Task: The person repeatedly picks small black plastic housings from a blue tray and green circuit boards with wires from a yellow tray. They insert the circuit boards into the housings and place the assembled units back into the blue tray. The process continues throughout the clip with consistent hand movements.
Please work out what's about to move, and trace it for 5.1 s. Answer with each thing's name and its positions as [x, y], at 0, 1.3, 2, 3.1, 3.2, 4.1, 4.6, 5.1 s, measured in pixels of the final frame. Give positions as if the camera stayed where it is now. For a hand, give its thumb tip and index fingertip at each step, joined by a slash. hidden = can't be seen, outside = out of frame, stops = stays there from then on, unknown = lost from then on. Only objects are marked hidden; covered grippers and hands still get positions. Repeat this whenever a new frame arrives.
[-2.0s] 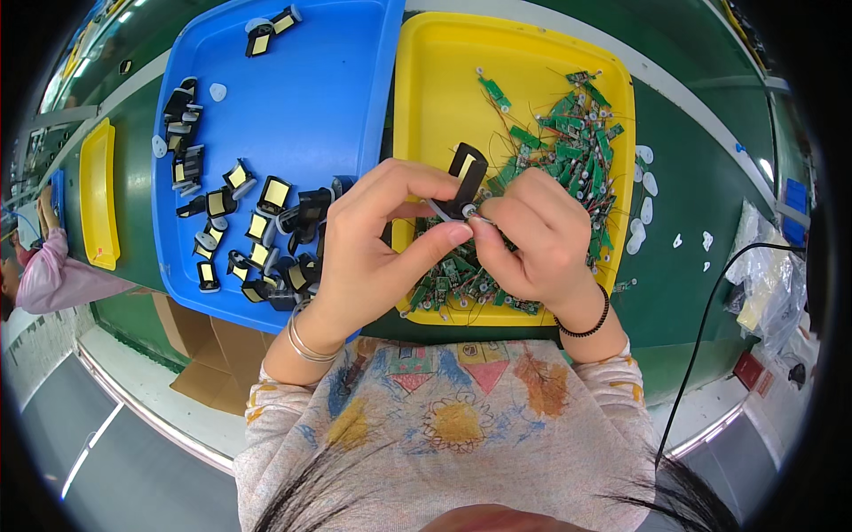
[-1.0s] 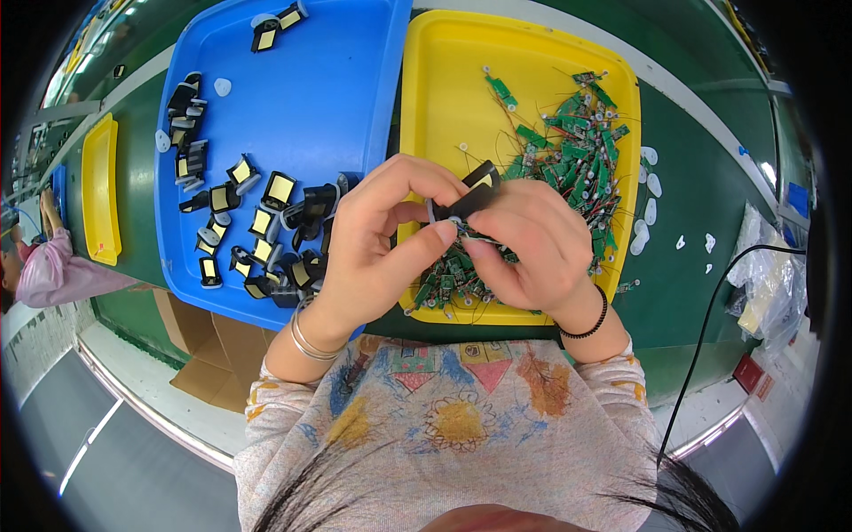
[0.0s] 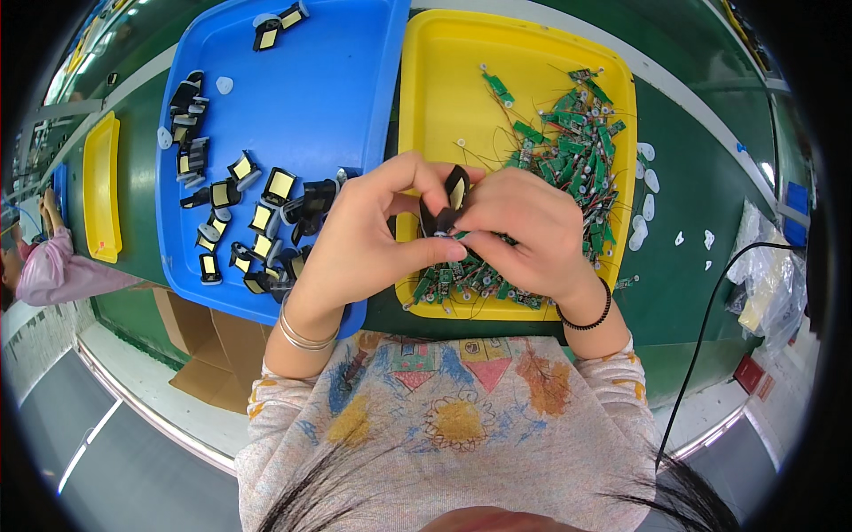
black plastic housing with grey cap: [447, 201] [444, 178] [458, 181] [456, 180] [456, 180] [473, 20] outside outside
green circuit board with wires: [461, 235] [481, 194] [485, 203] [454, 204] [455, 204] [525, 73] outside outside
black plastic housing with grey cap: [266, 36] [266, 36] [266, 36] [266, 36] [266, 36] [266, 36] [282, 54] [304, 54]
left hand: [462, 254]/[435, 209] [449, 208]/[448, 141] [453, 181]/[461, 133] [434, 205]/[470, 135] [433, 206]/[469, 136] [390, 123]/[381, 58] [284, 50]/[265, 50] [300, 39]/[289, 32]
right hand: [465, 234]/[468, 223] [488, 199]/[492, 185] [490, 204]/[491, 188] [464, 210]/[475, 204] [465, 210]/[476, 205] [542, 84]/[544, 73] outside [512, 78]/[521, 64]

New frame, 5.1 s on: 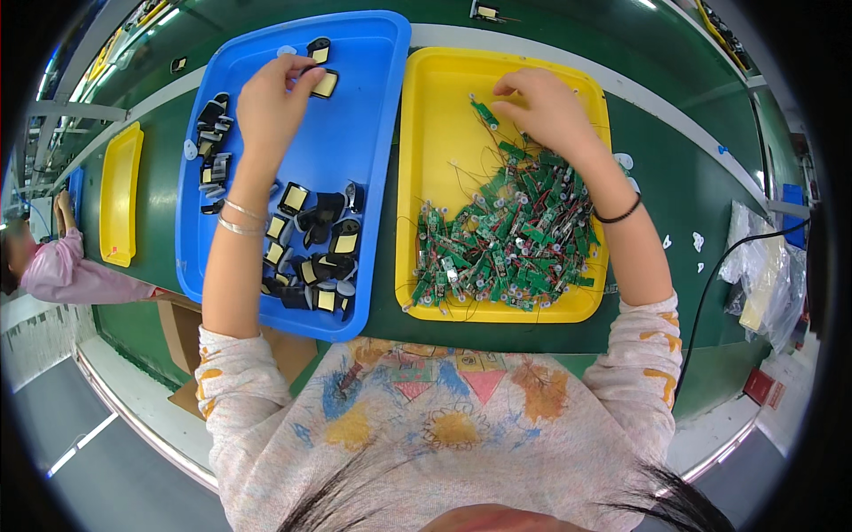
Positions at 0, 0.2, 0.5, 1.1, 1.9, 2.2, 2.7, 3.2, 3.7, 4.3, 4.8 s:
black plastic housing with grey cap: [321, 84] [387, 128] [421, 169] [444, 177] [469, 154] [467, 132] [464, 149] [460, 168] [464, 177] [455, 177] [455, 172]
green circuit board with wires: [485, 113] [473, 114] [485, 122] [479, 171] hidden hidden hidden [505, 195] [477, 200] [462, 199] [476, 207]
left hand: [318, 71]/[308, 64] [385, 109]/[383, 94] [415, 156]/[416, 132] [442, 204]/[422, 153] [450, 160]/[456, 162] [446, 144]/[453, 145] [447, 145]/[450, 131] [453, 205]/[453, 171] [459, 219]/[454, 186] [455, 214]/[448, 188] [454, 213]/[446, 185]
right hand: [497, 104]/[504, 92] [475, 117]/[488, 106] [484, 111]/[492, 105] [482, 181]/[489, 174] [494, 147]/[487, 155] [488, 135]/[480, 142] [477, 145]/[473, 132] [480, 202]/[493, 181] [475, 210]/[481, 195] [464, 213]/[469, 194] [460, 214]/[475, 202]

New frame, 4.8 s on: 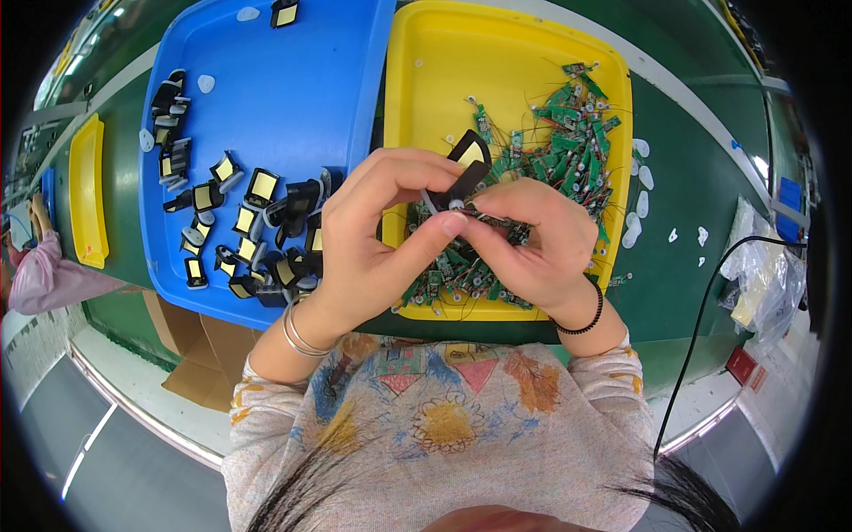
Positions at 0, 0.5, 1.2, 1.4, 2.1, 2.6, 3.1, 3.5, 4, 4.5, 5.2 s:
black plastic housing with grey cap: [461, 172] [456, 188] [431, 198] [429, 198] [411, 192] [435, 176] [434, 186] [448, 189] [452, 193] [443, 184] [433, 212]
green circuit board with wires: [486, 217] [479, 230] [469, 221] [467, 225] [471, 218] [474, 198] [475, 204] [471, 214] [471, 212] [448, 211] [457, 242]
left hand: [456, 218]/[446, 183] [449, 223]/[438, 205] [453, 238]/[431, 196] [457, 240]/[452, 171] [447, 231]/[438, 169] [435, 203]/[438, 138] [449, 210]/[439, 144] [459, 216]/[455, 148] [454, 225]/[445, 141] [423, 213]/[452, 140] [454, 255]/[460, 165]
right hand: [462, 216]/[482, 207] [452, 231]/[469, 218] [461, 222]/[464, 207] [465, 224]/[468, 206] [464, 224]/[460, 209] [476, 208]/[474, 186] [481, 211]/[486, 195] [482, 215]/[489, 202] [475, 221]/[476, 207] [455, 221]/[472, 213] [456, 251]/[467, 237]

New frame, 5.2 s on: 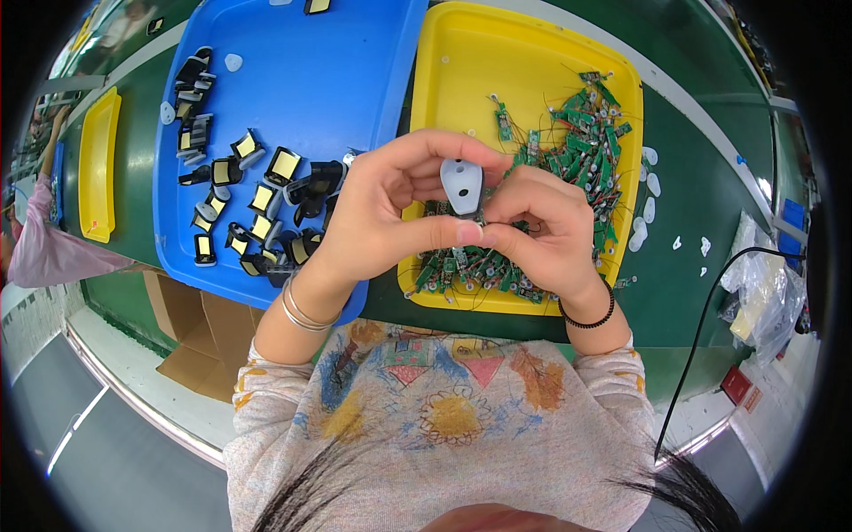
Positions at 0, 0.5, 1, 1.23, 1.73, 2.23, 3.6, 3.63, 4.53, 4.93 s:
black plastic housing with grey cap: [462, 188] [439, 138] outside outside outside outside hidden hidden hidden hidden
green circuit board with wires: [481, 221] [461, 171] outside outside outside outside hidden hidden hidden hidden
black plastic housing with grey cap: hidden hidden hidden hidden [245, 75] [343, 97] [505, 165] [506, 165] [495, 153] [473, 161]
green circuit board with wires: [503, 122] [503, 122] [503, 122] [503, 122] [503, 122] [494, 109] [552, 211] [553, 211] [521, 192] [507, 184]
black plastic housing with grey cap: hidden hidden hidden hidden [277, 67] [334, 22] stops
left hand: [478, 233]/[486, 151] [482, 202]/[453, 84] [219, 53]/[205, 46] [247, 55]/[226, 60] [226, 85]/[232, 78] [356, 104]/[330, 89] [500, 206]/[493, 168] [500, 206]/[492, 168] [476, 189]/[475, 160] [480, 213]/[461, 157]
right hand: [476, 233]/[488, 221] [482, 176]/[489, 163] outside [567, 8]/outside [629, 96]/[628, 86] [495, 112]/[519, 107] [508, 202]/[534, 190] [507, 203]/[534, 190] [490, 203]/[505, 172] [494, 197]/[499, 177]

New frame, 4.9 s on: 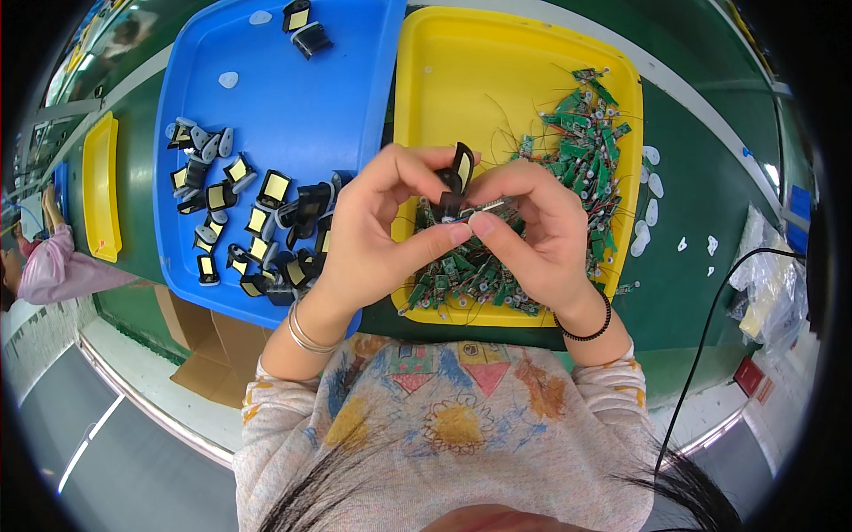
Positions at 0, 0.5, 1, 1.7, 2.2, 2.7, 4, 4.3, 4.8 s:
black plastic housing with grey cap: [455, 182] [441, 191] [431, 211] [452, 192] [445, 189] [454, 191] [445, 190] [439, 196] [438, 205]
green circuit board with wires: [487, 209] [486, 210] [476, 227] [494, 196] [481, 201] [490, 201] [456, 215] [454, 222] [464, 231]
left hand: [464, 236]/[442, 179] [471, 244]/[453, 152] [463, 251]/[447, 176] [463, 226]/[453, 148] [445, 199]/[437, 142] [462, 210]/[443, 147] [431, 215]/[450, 158] [422, 211]/[439, 159] [448, 237]/[443, 165]
right hand: [478, 219]/[482, 198] [474, 218]/[477, 202] [487, 235]/[471, 215] [487, 206]/[486, 182] [482, 219]/[491, 196] [493, 203]/[502, 193] [460, 223]/[476, 216] [452, 234]/[473, 223] [458, 246]/[475, 231]

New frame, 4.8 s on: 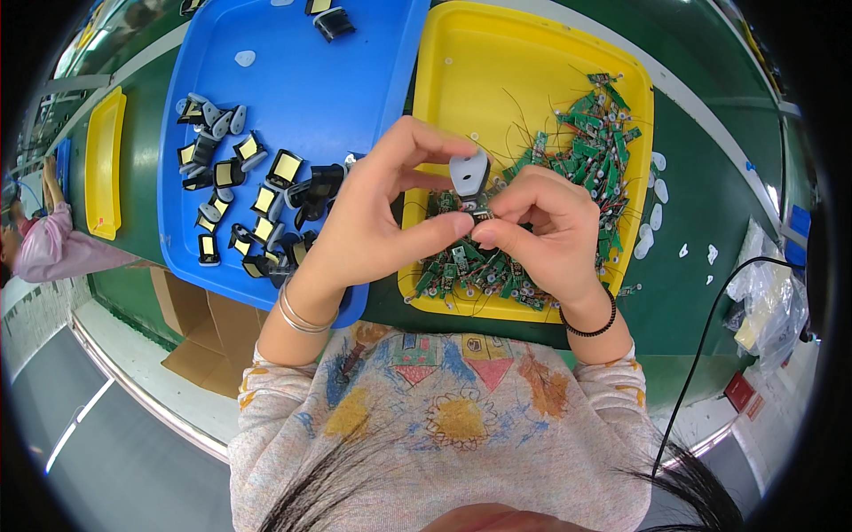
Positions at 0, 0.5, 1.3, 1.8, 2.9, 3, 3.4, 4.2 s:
black plastic housing with grey cap: [470, 178] [451, 195] outside outside outside outside outside hidden
green circuit board with wires: [482, 215] [480, 223] [556, 3] hidden hidden hidden hidden hidden
black plastic housing with grey cap: [319, 5] [319, 5] [319, 5] [314, 20] [421, 101] [404, 101] [425, 121] [461, 125]
left hand: [464, 222]/[463, 150] [482, 246]/[489, 173] [363, 23]/outside [316, 18]/[320, 3] [409, 111]/[426, 103] [398, 109]/[415, 102] [430, 149]/[430, 121] [449, 170]/[451, 127]
right hand: [473, 232]/[490, 218] [474, 238]/[489, 226] [548, 7]/[560, 6] [529, 35]/[533, 14] [509, 163]/[506, 142] [501, 183]/[496, 164] [468, 186]/[465, 172] [529, 165]/[543, 139]

